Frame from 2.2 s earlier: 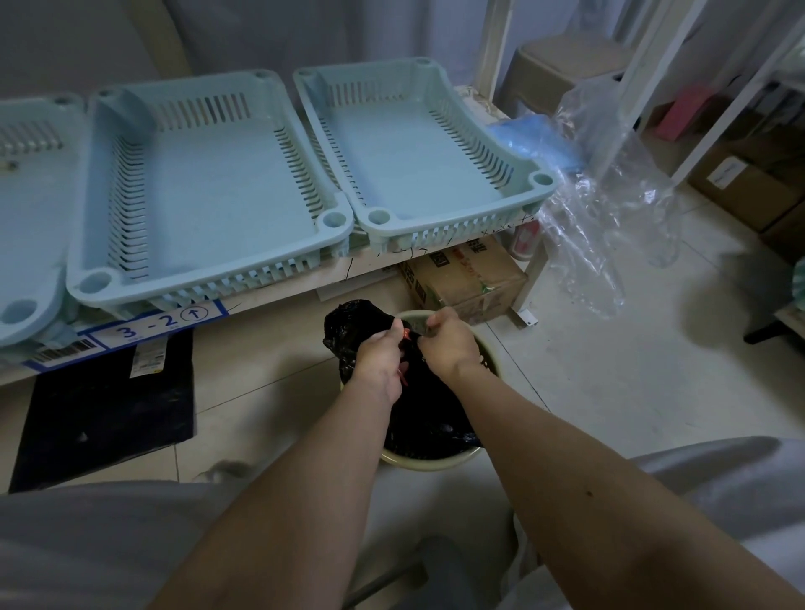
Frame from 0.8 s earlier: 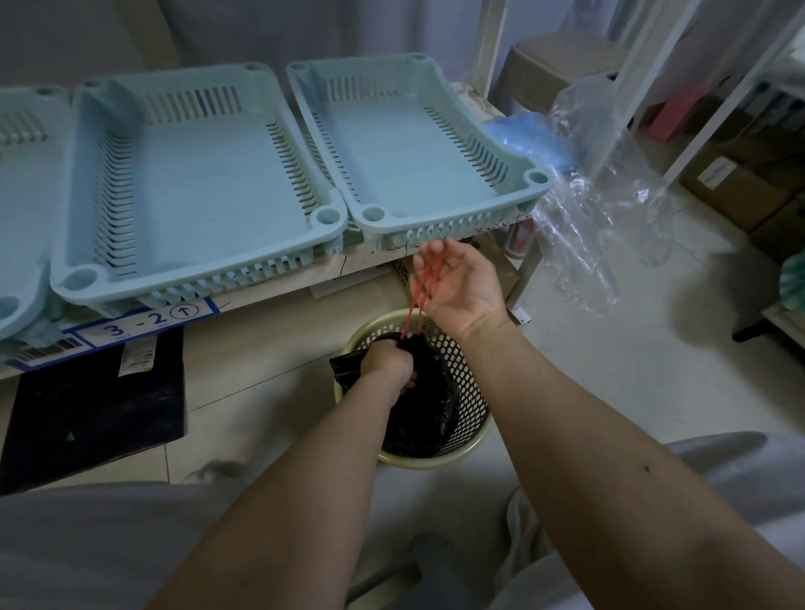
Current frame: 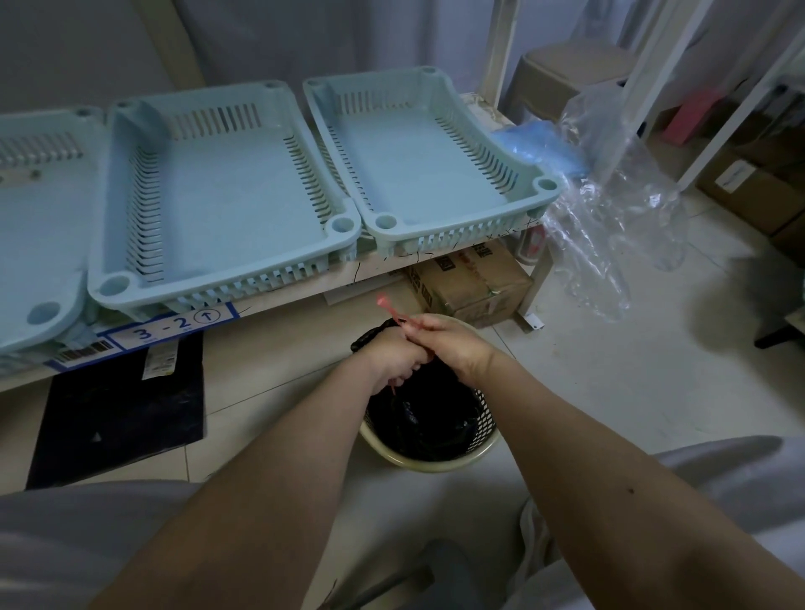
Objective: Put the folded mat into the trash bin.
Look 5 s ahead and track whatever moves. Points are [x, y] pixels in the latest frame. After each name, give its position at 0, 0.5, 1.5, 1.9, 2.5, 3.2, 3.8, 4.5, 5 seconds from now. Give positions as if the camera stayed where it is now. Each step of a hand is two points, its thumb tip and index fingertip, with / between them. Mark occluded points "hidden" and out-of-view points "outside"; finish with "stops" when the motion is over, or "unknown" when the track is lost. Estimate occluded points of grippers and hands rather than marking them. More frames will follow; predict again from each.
black trash bag with red drawstring: [425, 402] [412, 406] [412, 404] [404, 396] [413, 411] [413, 404] [415, 408] [430, 402] [427, 399]
left hand: [424, 357]/[431, 348] [405, 325]/[403, 326] [384, 277]/[393, 295] [405, 267]/[401, 276] [437, 255]/[426, 267] [429, 261]/[439, 267] [428, 246]/[437, 257] [442, 259]/[449, 263] [427, 244]/[427, 240]
right hand: [404, 329]/[397, 334] [416, 341]/[418, 335] [404, 372]/[410, 385] [401, 356]/[416, 355] [403, 342]/[408, 365] [383, 317]/[396, 334] [412, 345]/[426, 364] [423, 330]/[409, 327] [443, 285]/[430, 300]

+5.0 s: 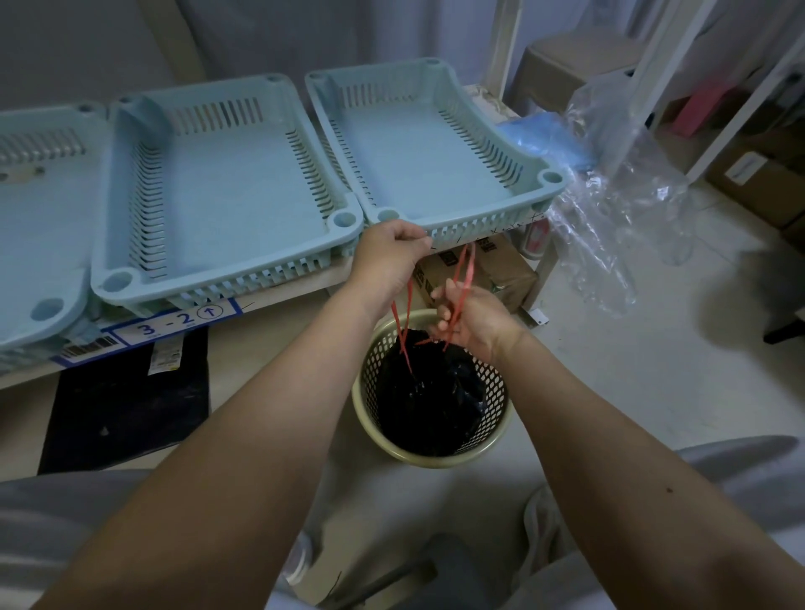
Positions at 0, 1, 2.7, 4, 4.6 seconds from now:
left hand: [430, 239]/[431, 235] [410, 260]/[427, 268] [311, 337]/[307, 331] [404, 340]/[398, 354] [382, 349]/[379, 359]
right hand: [447, 280]/[434, 296] [425, 290]/[420, 312] [469, 284]/[452, 293] [427, 311]/[412, 325] [465, 320]/[449, 338]

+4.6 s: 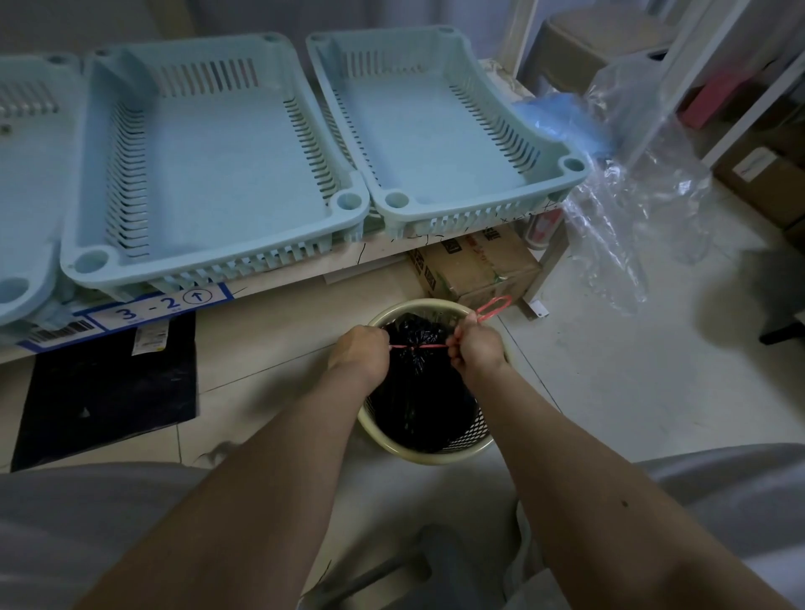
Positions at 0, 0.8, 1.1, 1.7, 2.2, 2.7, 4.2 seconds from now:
left hand: [382, 341]/[379, 350] [411, 301]/[406, 328] [391, 306]/[402, 321] [361, 316]/[373, 283] [412, 353]/[415, 352] [409, 333]/[415, 335] [398, 354]/[418, 349]
right hand: [471, 314]/[453, 333] [415, 334]/[409, 320] [399, 335]/[416, 333] [412, 344]/[404, 343] [418, 355]/[413, 348] [427, 328]/[435, 338] [432, 388]/[423, 356]

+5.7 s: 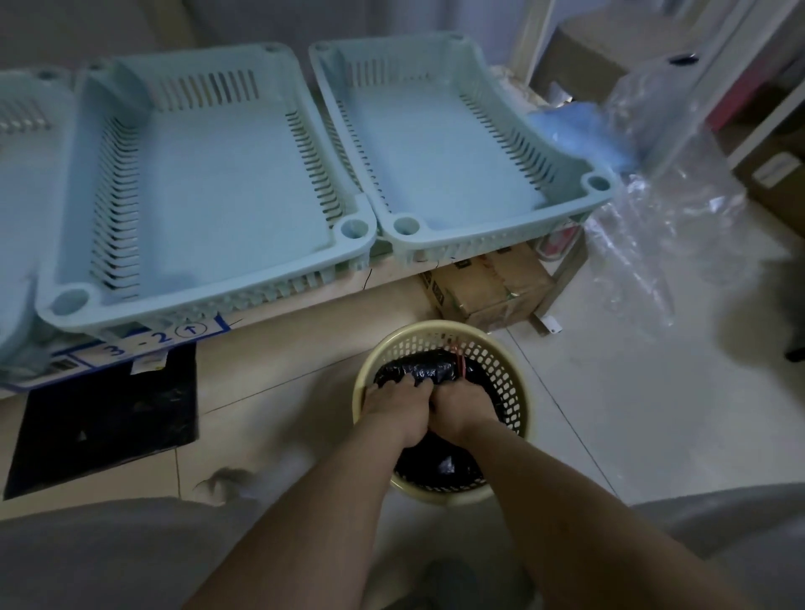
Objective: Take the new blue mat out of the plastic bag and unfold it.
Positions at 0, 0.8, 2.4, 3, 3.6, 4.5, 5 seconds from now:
clear plastic bag of blue mats: [630, 176] [630, 176] [627, 103] [493, 81] [404, 204] [416, 207] [422, 190]
left hand: [419, 406]/[427, 378] [550, 283]/[558, 261] [551, 140]/[555, 146] [464, 5]/[470, 51] [319, 164]/[287, 171] [404, 213]/[399, 166] [423, 183]/[383, 173]
right hand: [426, 403]/[432, 403] [593, 241]/[615, 230] [670, 55]/[665, 71] [505, 22]/outside [397, 191]/[401, 206] [474, 294]/[490, 293] [427, 104]/[436, 77]

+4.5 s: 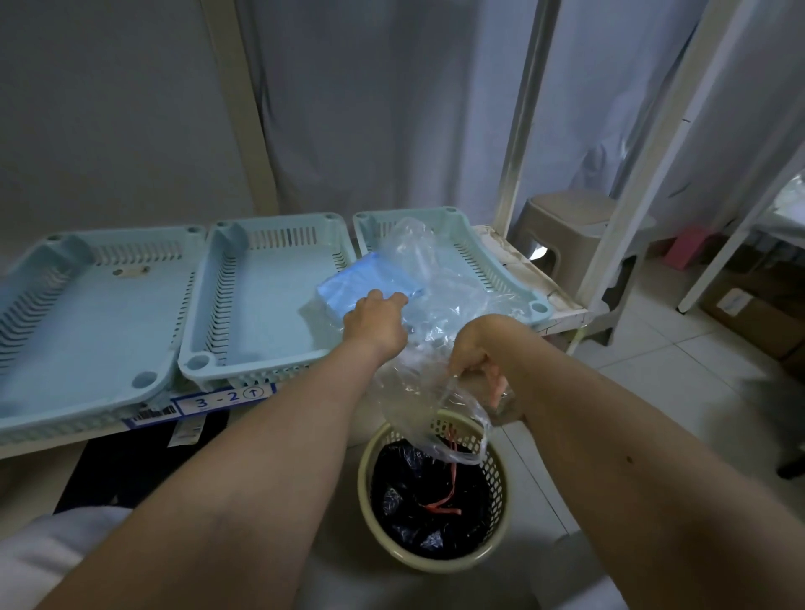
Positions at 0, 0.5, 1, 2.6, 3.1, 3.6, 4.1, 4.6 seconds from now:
clear plastic bag of blue mats: [413, 318] [415, 308] [415, 299] [426, 286] [411, 292] [414, 306] [441, 316] [427, 311]
folded blue mat: hidden hidden hidden [393, 267] [450, 250] [430, 235] [392, 261] [348, 286]
left hand: [404, 322]/[403, 293] [415, 305]/[392, 298] [367, 284]/[371, 279] [358, 275]/[367, 278] [380, 288]/[380, 296] [424, 297]/[392, 281] [348, 265]/[384, 273] [339, 288]/[335, 291]
right hand: [446, 375]/[461, 377] [414, 268]/[417, 259] [410, 290]/[392, 267] [406, 259]/[405, 255] [484, 224]/[478, 241] [470, 231]/[448, 241] [415, 277]/[417, 275] [408, 285]/[413, 261]

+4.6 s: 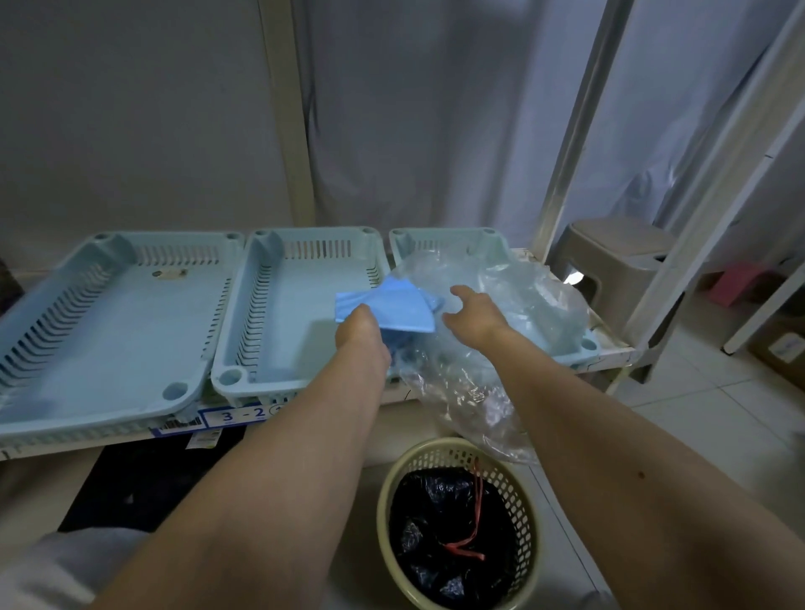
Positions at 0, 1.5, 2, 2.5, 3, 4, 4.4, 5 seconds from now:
clear plastic bag of blue mats: [465, 340] hidden [582, 336] [582, 336] [606, 332] stops
folded blue mat: [386, 308] [523, 265] [536, 277] [535, 280] [535, 285] [419, 277] [355, 277] [365, 311]
left hand: [377, 309]/[372, 312] [517, 266]/[524, 277] [534, 276]/[550, 290] [527, 279]/[540, 293] [525, 286]/[539, 296] [405, 282]/[406, 290] [282, 263]/[333, 280] [345, 317]/[351, 325]

